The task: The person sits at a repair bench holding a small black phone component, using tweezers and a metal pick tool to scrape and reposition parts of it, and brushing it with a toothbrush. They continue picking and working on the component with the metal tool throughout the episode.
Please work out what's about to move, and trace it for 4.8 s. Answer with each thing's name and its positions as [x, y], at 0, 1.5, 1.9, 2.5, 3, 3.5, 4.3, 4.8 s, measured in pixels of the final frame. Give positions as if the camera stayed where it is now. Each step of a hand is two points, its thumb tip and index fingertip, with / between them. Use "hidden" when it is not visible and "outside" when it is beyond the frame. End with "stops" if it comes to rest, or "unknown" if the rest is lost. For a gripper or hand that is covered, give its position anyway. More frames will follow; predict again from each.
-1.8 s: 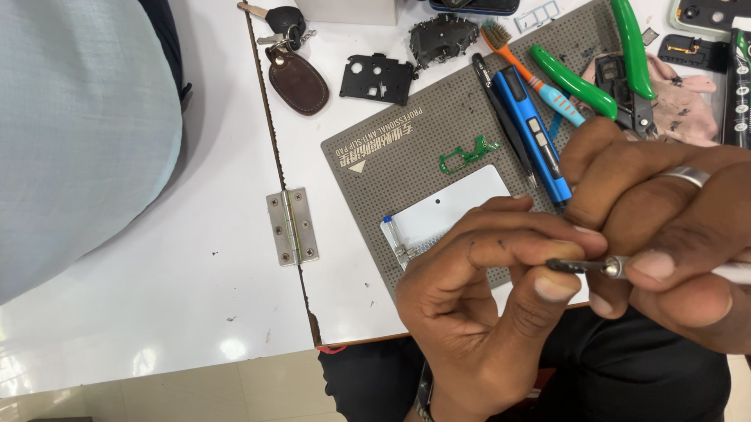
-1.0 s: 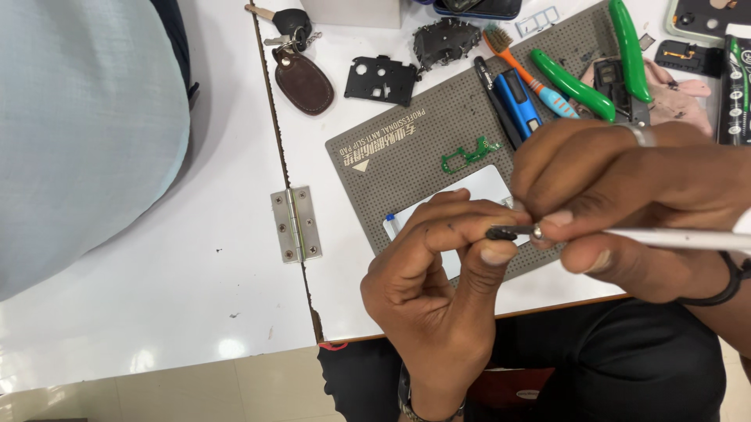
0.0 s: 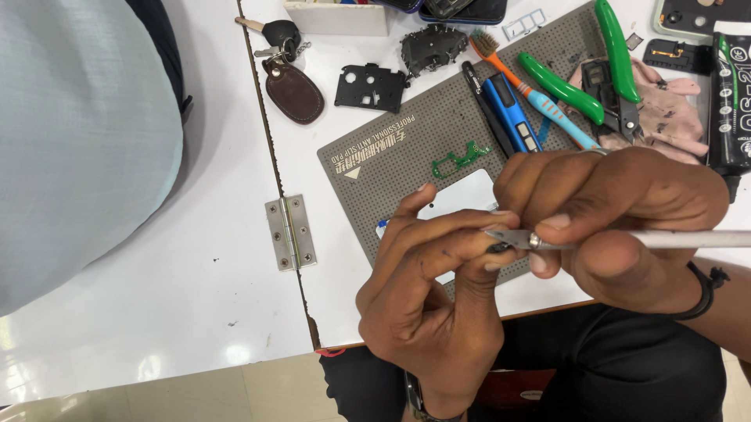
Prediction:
small black phone component: [499, 249] [482, 257] [479, 259] [494, 232] [484, 220] [462, 219] hidden hidden
silver metal craft knife: [645, 239] [514, 274] [513, 276] [626, 294] [574, 229] [639, 212] [540, 170] [545, 180]
left hand: [502, 241]/[493, 239] [488, 249]/[486, 252] [489, 256]/[491, 255] [496, 237]/[498, 238] [493, 230]/[493, 218] [465, 225]/[468, 217] [318, 187]/[314, 188] [336, 186]/[330, 186]
right hand: [600, 252]/[552, 232] [525, 308]/[522, 296] [493, 294]/[514, 276] [571, 337]/[565, 256] [508, 234]/[523, 243] [548, 213]/[548, 168] [439, 125]/[446, 124] [428, 133]/[438, 124]

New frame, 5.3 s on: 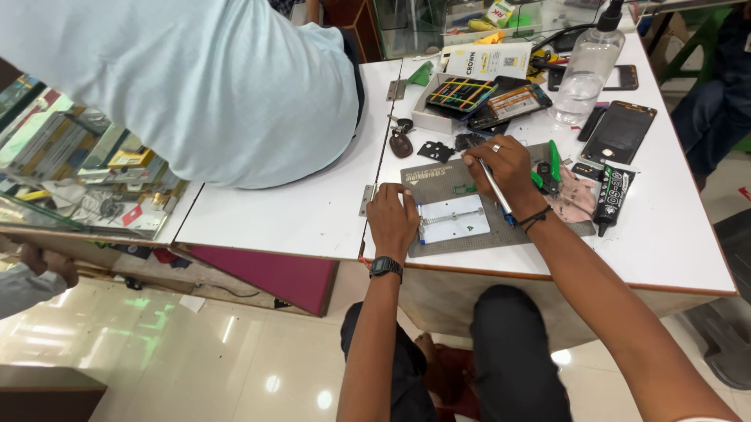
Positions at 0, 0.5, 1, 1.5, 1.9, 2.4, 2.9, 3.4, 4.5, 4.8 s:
silver metal craft knife: [492, 182] [484, 188] [472, 210] [471, 195] [479, 192] [483, 199] [490, 192] [505, 177] [534, 185] [539, 191]
left hand: [411, 180]/[407, 181] [404, 182]/[401, 184] [397, 178]/[393, 180] [395, 180]/[392, 184] [400, 182]/[397, 185] [450, 125]/[452, 125] [447, 140]/[450, 139] [468, 136]/[473, 130] [491, 157]/[496, 149] [489, 164]/[496, 154]
right hand: [453, 146]/[458, 151] [451, 163]/[458, 166] [437, 189]/[442, 192] [435, 176]/[441, 181] [446, 171]/[449, 172] [464, 180]/[470, 166] [470, 174]/[477, 157] [481, 159]/[488, 147] [513, 171]/[526, 154] [511, 178]/[526, 163]

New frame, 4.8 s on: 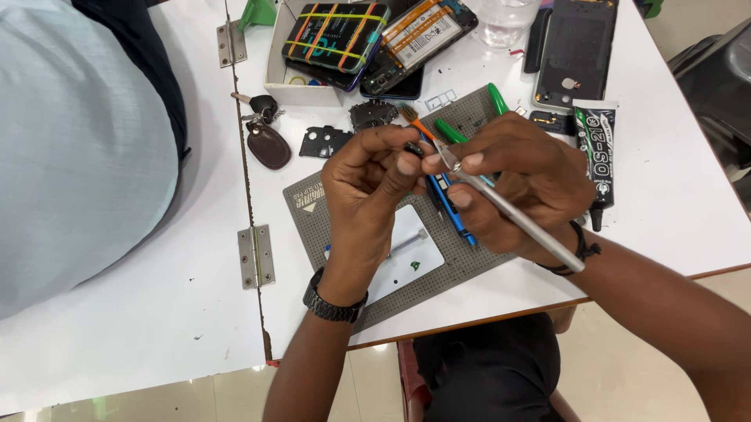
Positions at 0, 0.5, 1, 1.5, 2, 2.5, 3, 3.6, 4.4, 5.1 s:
small black phone component: [413, 149] [417, 144] [421, 146] [425, 148] [437, 155] [444, 159] [444, 155] [444, 152] [448, 158] [435, 166]
silver metal craft knife: [506, 205] [504, 196] [501, 199] [514, 188] [522, 193] [527, 198] [534, 197] [551, 164] [527, 182] [510, 203]
left hand: [408, 160]/[412, 135] [417, 157]/[420, 139] [418, 156]/[424, 138] [422, 155]/[434, 148] [435, 163]/[438, 156] [450, 165]/[441, 161] [436, 158]/[427, 151] [446, 161]/[439, 154] [444, 159]/[436, 148] [435, 166]/[432, 160]
right hand: [452, 187]/[473, 160] [451, 180]/[466, 145] [446, 188]/[458, 158] [458, 171]/[463, 154] [455, 169]/[472, 153] [475, 174]/[482, 159] [485, 166]/[482, 160] [500, 142]/[483, 141] [467, 175]/[471, 151] [441, 182]/[454, 167]

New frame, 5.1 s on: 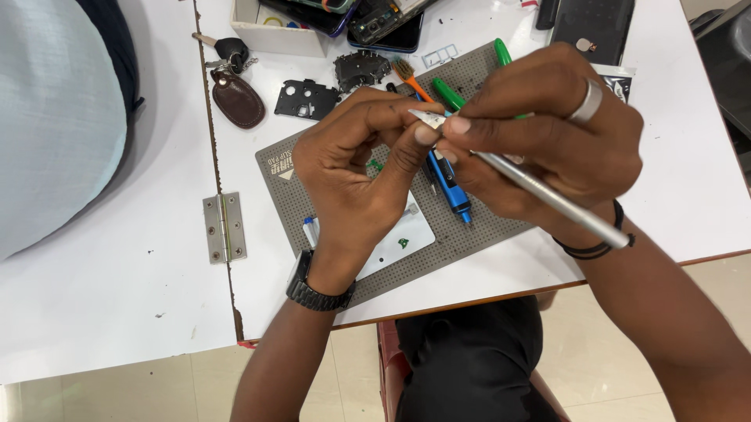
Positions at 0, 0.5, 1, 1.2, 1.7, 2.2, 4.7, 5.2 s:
small black phone component: [432, 129] [422, 136] [438, 121] [433, 118] [433, 117] hidden hidden [404, 69]
silver metal craft knife: [518, 176] [530, 156] [578, 141] [575, 149] [559, 156] [542, 167] hidden [507, 94]
left hand: [432, 129]/[429, 121] [426, 144]/[415, 136] [438, 134]/[434, 120] [434, 134]/[426, 121] [434, 133]/[424, 119] [438, 133]/[425, 120] [401, 85]/[383, 95] [405, 77]/[399, 65]
right hand: [438, 148]/[456, 130] [438, 151]/[447, 132] [486, 130]/[492, 95] [488, 131]/[493, 107] [470, 138]/[482, 113] [457, 141]/[475, 123] unknown

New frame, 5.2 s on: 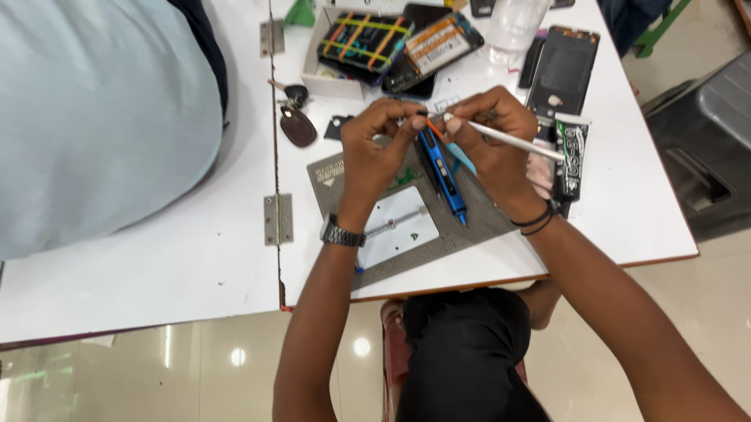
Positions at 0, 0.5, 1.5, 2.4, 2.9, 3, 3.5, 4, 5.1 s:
small black phone component: [422, 114] [420, 112] hidden [429, 129] [418, 119] [420, 121] [418, 121] hidden hidden
silver metal craft knife: [495, 134] [491, 132] [471, 181] [495, 149] [496, 152] [492, 153] [491, 152] [482, 151] [472, 176]
left hand: [423, 119]/[419, 111] [419, 118]/[418, 111] [418, 124]/[417, 117] [432, 133]/[430, 133] [420, 125]/[419, 121] [422, 126]/[420, 122] [422, 127]/[420, 121] [418, 124]/[416, 119] [414, 133]/[414, 135]
right hand: [454, 121]/[462, 114] [448, 122]/[456, 115] [427, 140]/[440, 138] [456, 126]/[465, 129] [451, 138]/[461, 124] [447, 141]/[457, 126] [445, 140]/[454, 128] [435, 139]/[449, 129] [429, 149]/[443, 148]

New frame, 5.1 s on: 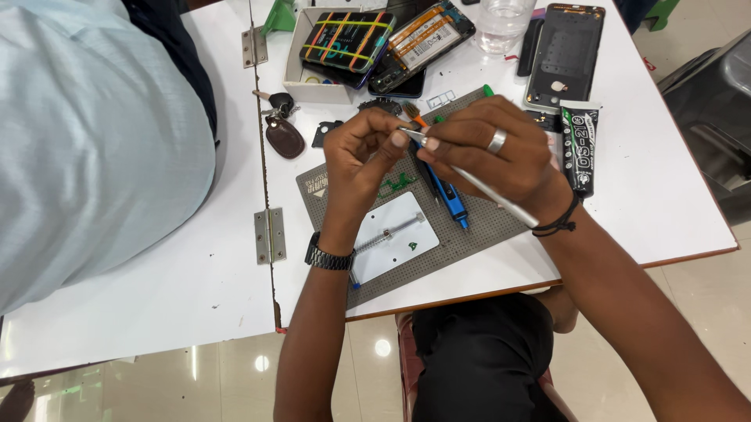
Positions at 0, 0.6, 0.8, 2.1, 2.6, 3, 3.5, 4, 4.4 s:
small black phone component: hidden [410, 127] [405, 124] [419, 127] [416, 126] [419, 131] [424, 138] [415, 128] [417, 131]
silver metal craft knife: [468, 177] [502, 143] [516, 127] [514, 141] [502, 155] [487, 160] [480, 173] [523, 144] [513, 153]
left hand: [403, 134]/[404, 136] [410, 133]/[416, 126] [406, 131]/[408, 122] [419, 138]/[421, 132] [417, 135]/[418, 132] [415, 135]/[417, 134] [418, 144]/[420, 148] [411, 139]/[414, 136] [415, 142]/[417, 137]
right hand: [420, 151]/[434, 149] [443, 127]/[453, 131] [467, 111]/[468, 116] [456, 126]/[463, 129] [435, 139]/[451, 126] [424, 149]/[443, 134] [426, 151]/[443, 145] [466, 130]/[473, 117] [455, 139]/[463, 128]

